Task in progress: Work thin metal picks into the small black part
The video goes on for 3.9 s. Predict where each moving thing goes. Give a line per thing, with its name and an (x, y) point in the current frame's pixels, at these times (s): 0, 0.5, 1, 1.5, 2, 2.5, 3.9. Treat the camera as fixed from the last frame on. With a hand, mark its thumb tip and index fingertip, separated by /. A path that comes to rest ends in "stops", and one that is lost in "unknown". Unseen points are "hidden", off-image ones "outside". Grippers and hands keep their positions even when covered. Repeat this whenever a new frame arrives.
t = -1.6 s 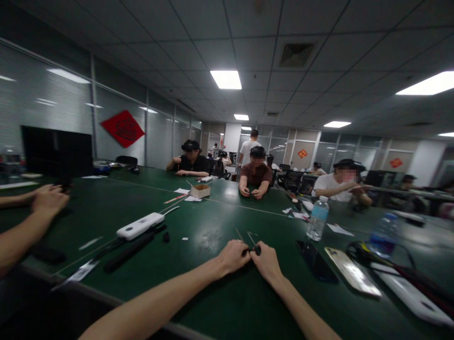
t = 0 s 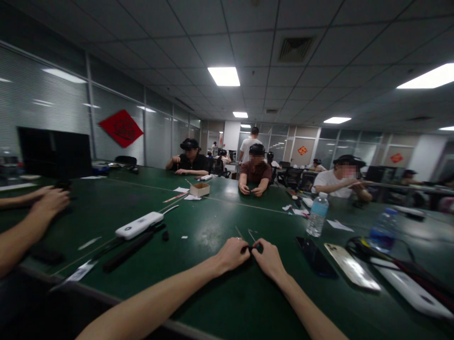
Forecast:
small black part: (250, 248) (251, 248) (251, 248) (251, 247) (250, 247) (243, 252) (240, 250)
left hand: (248, 250)/(248, 254) (250, 250)/(251, 251) (249, 248)/(252, 249) (249, 249)/(252, 248) (248, 247)/(251, 244) (246, 234)/(253, 242) (244, 231)/(249, 247)

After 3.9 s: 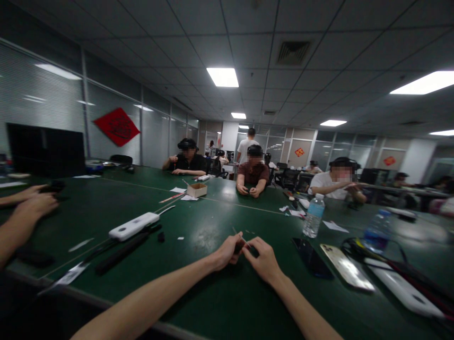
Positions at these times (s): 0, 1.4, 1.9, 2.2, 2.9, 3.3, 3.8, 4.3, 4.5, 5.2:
left hand: (241, 232)/(246, 248) (242, 234)/(247, 247) (243, 244)/(245, 242) (244, 241)/(244, 242) (242, 233)/(247, 246) (241, 232)/(249, 245) (243, 234)/(249, 250) (240, 232)/(246, 244) (240, 236)/(244, 242) (239, 234)/(243, 239)
right hand: (248, 249)/(246, 249) (245, 257)/(241, 250) (245, 257)/(241, 248) (245, 256)/(241, 248) (245, 254)/(241, 246) (245, 253)/(241, 244) (245, 253)/(240, 242) (253, 247)/(252, 247) stops

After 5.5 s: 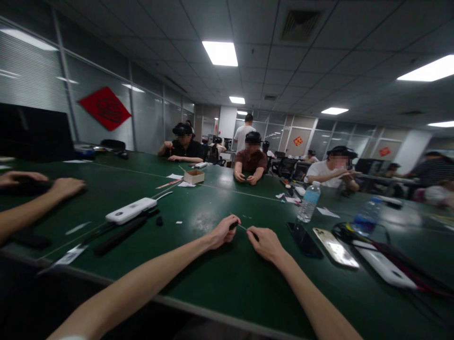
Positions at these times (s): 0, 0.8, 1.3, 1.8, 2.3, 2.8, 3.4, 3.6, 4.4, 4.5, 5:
black-handled metal pick: (252, 233) (252, 237) (251, 234) (251, 234) (249, 236) (246, 241) (252, 233) (252, 233) (256, 228) (256, 226) (251, 229)
left hand: (236, 219)/(240, 224) (237, 226)/(244, 233) (236, 221)/(242, 225) (236, 221)/(242, 224) (237, 223)/(241, 229) (240, 227)/(241, 234) (235, 221)/(241, 226) (236, 221)/(241, 226) (240, 222)/(243, 226) (241, 223)/(243, 226) (244, 229)/(247, 231)
right hand: (250, 233)/(248, 234) (250, 238)/(250, 241) (249, 233)/(248, 237) (249, 233)/(248, 237) (248, 235)/(247, 240) (244, 240)/(244, 244) (251, 234)/(248, 235) (251, 233)/(249, 234) (254, 228)/(254, 231) (252, 228)/(253, 231) (246, 230)/(245, 232)

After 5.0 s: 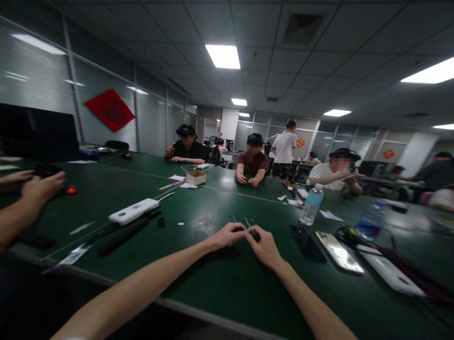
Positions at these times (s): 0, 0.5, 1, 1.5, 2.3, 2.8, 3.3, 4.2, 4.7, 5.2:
left hand: (247, 232)/(249, 233) (246, 229)/(247, 232) (247, 231)/(249, 234) (248, 235)/(249, 235) (248, 237)/(250, 236) (248, 234)/(249, 234) (239, 220)/(244, 228) stops

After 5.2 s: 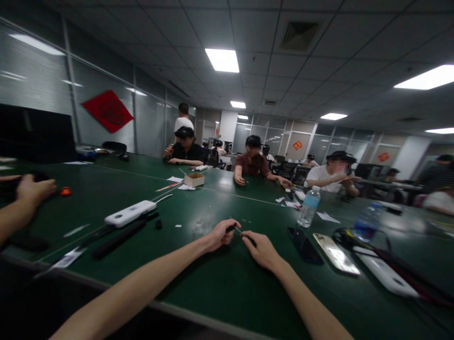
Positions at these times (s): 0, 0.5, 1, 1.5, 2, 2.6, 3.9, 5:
black-handled metal pick: (248, 238) (256, 232) (294, 232) (296, 231) (299, 231) (299, 230) (245, 236) (249, 243)
left hand: (235, 223)/(240, 227) (235, 224)/(240, 227) (235, 224)/(240, 228) (235, 224)/(240, 228) (236, 224)/(240, 228) (236, 224)/(240, 228) (231, 223)/(237, 225) (234, 232)/(239, 239)
right hand: (247, 239)/(242, 235) (254, 232)/(254, 232) (289, 237)/(300, 237) (293, 237)/(304, 240) (293, 237)/(306, 237) (293, 236)/(307, 237) (245, 238)/(242, 236) (246, 244)/(242, 246)

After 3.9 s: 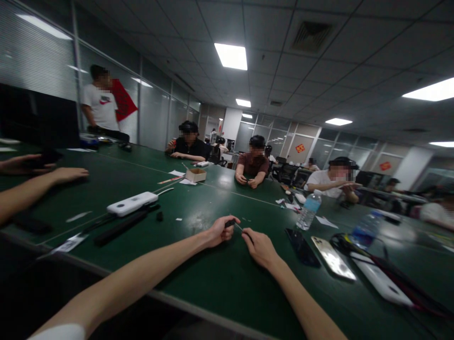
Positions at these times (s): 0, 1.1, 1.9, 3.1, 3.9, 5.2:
black-handled metal pick: (245, 234) (250, 241) (248, 236) (250, 240) (258, 230) (240, 243)
small black part: hidden (239, 238) hidden (239, 237) (229, 245) (242, 247)
left hand: (233, 221)/(238, 222) (236, 229)/(239, 237) (234, 222)/(240, 227) (236, 228)/(239, 236) (230, 218)/(234, 220) (231, 218)/(235, 221)
right hand: (246, 236)/(243, 234) (247, 242)/(243, 243) (248, 237)/(245, 237) (249, 241)/(246, 244) (256, 230)/(253, 232) (239, 250)/(237, 245)

